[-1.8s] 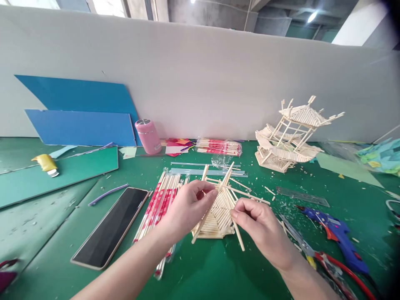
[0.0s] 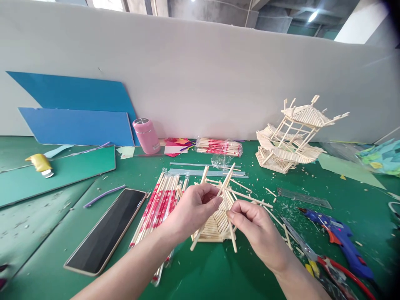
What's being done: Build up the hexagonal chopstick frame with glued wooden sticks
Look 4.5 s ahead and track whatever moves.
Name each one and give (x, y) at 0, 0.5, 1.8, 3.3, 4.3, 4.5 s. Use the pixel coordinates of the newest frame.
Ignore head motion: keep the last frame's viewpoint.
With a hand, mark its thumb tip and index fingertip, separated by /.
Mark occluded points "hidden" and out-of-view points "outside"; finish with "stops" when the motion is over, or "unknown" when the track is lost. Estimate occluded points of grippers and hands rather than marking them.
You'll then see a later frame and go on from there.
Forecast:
left hand: (225, 198)/(228, 204) (225, 198)/(228, 204) (225, 198)/(228, 203) (225, 191)/(226, 191) (226, 189)/(226, 201) (225, 191)/(223, 206)

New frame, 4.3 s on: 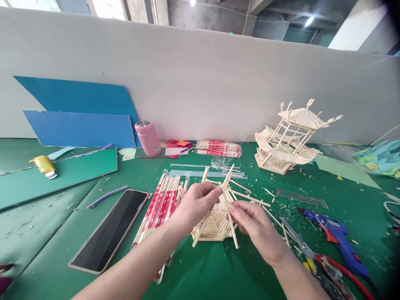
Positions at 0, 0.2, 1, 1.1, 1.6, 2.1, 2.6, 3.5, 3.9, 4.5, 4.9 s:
left hand: (226, 188)/(226, 200) (225, 190)/(223, 204) stops
right hand: (230, 206)/(238, 225) (228, 207)/(237, 225) (225, 207)/(232, 222) (226, 208)/(231, 223) (226, 209)/(234, 224) (226, 207)/(235, 223) (227, 205)/(236, 223) (224, 204)/(228, 218) stops

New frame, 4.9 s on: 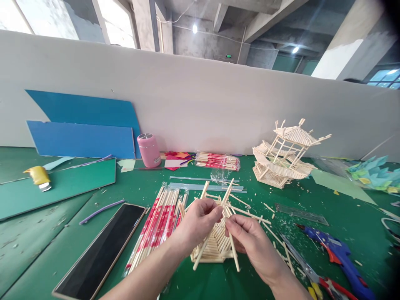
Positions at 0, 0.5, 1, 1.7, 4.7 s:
hexagonal chopstick frame: (211, 234) (211, 234) (211, 234) (212, 232) (219, 242)
short cut wooden stick: (231, 238) (232, 235) (233, 234) (232, 230) (208, 195)
left hand: (225, 208)/(222, 222) (222, 205)/(220, 226) (184, 242)/(190, 235) (188, 227)/(193, 219) (177, 294)/outside
right hand: (226, 220)/(231, 238) (237, 224)/(233, 243) (265, 255)/(259, 253) (242, 246)/(248, 225) (240, 188)/(239, 183)

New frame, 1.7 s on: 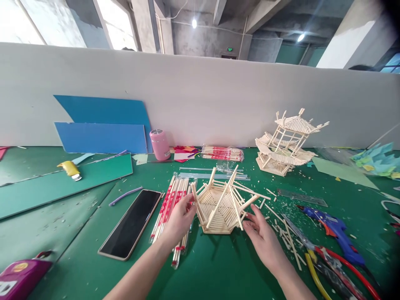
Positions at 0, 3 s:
hexagonal chopstick frame: (219, 208) (225, 216)
short cut wooden stick: (236, 208) (214, 183)
left hand: (199, 203)/(202, 198) (193, 251)/(197, 259)
right hand: (246, 219)/(251, 205) (243, 175)/(242, 171)

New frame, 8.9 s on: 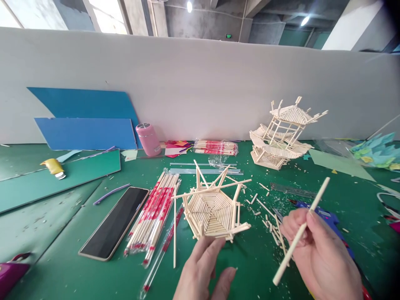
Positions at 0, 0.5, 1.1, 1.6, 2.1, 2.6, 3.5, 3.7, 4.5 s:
long wooden chopstick: (302, 231) (292, 227) (320, 229) (299, 227) (293, 225) (285, 244) (274, 235) stops
left hand: (233, 266)/(231, 237) (244, 233)/(249, 225) (247, 232)/(254, 234) (245, 251)/(243, 224) (192, 214)/(201, 205) (204, 191)/(211, 188) (210, 192)/(215, 192) (210, 191)/(215, 194) (213, 192)/(216, 195)
right hand: (308, 212)/(299, 230) (298, 211)/(290, 222) (309, 222)/(304, 218) (281, 219)/(273, 213) (274, 219)/(266, 212) (264, 234)/(258, 224) (259, 229)/(253, 219) stops

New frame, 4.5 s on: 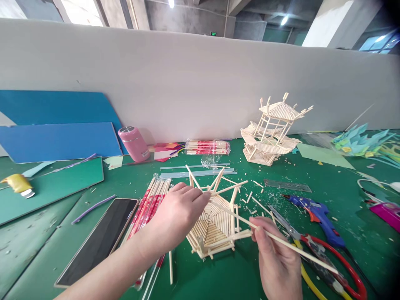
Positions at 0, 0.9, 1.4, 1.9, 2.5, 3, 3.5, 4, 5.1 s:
long wooden chopstick: (274, 238) (270, 246) (269, 245) (267, 242) (268, 243) (270, 244) (272, 244) (269, 242) (267, 242)
left hand: (207, 199)/(211, 201) (203, 201)/(210, 203) (204, 203)/(211, 203) (203, 203)/(211, 202) (199, 201)/(205, 197) (203, 199)/(203, 207) (204, 198)/(203, 207) (206, 198)/(205, 205) (203, 198)/(202, 208)
right hand: (257, 232)/(252, 222) (258, 239)/(252, 229) stops

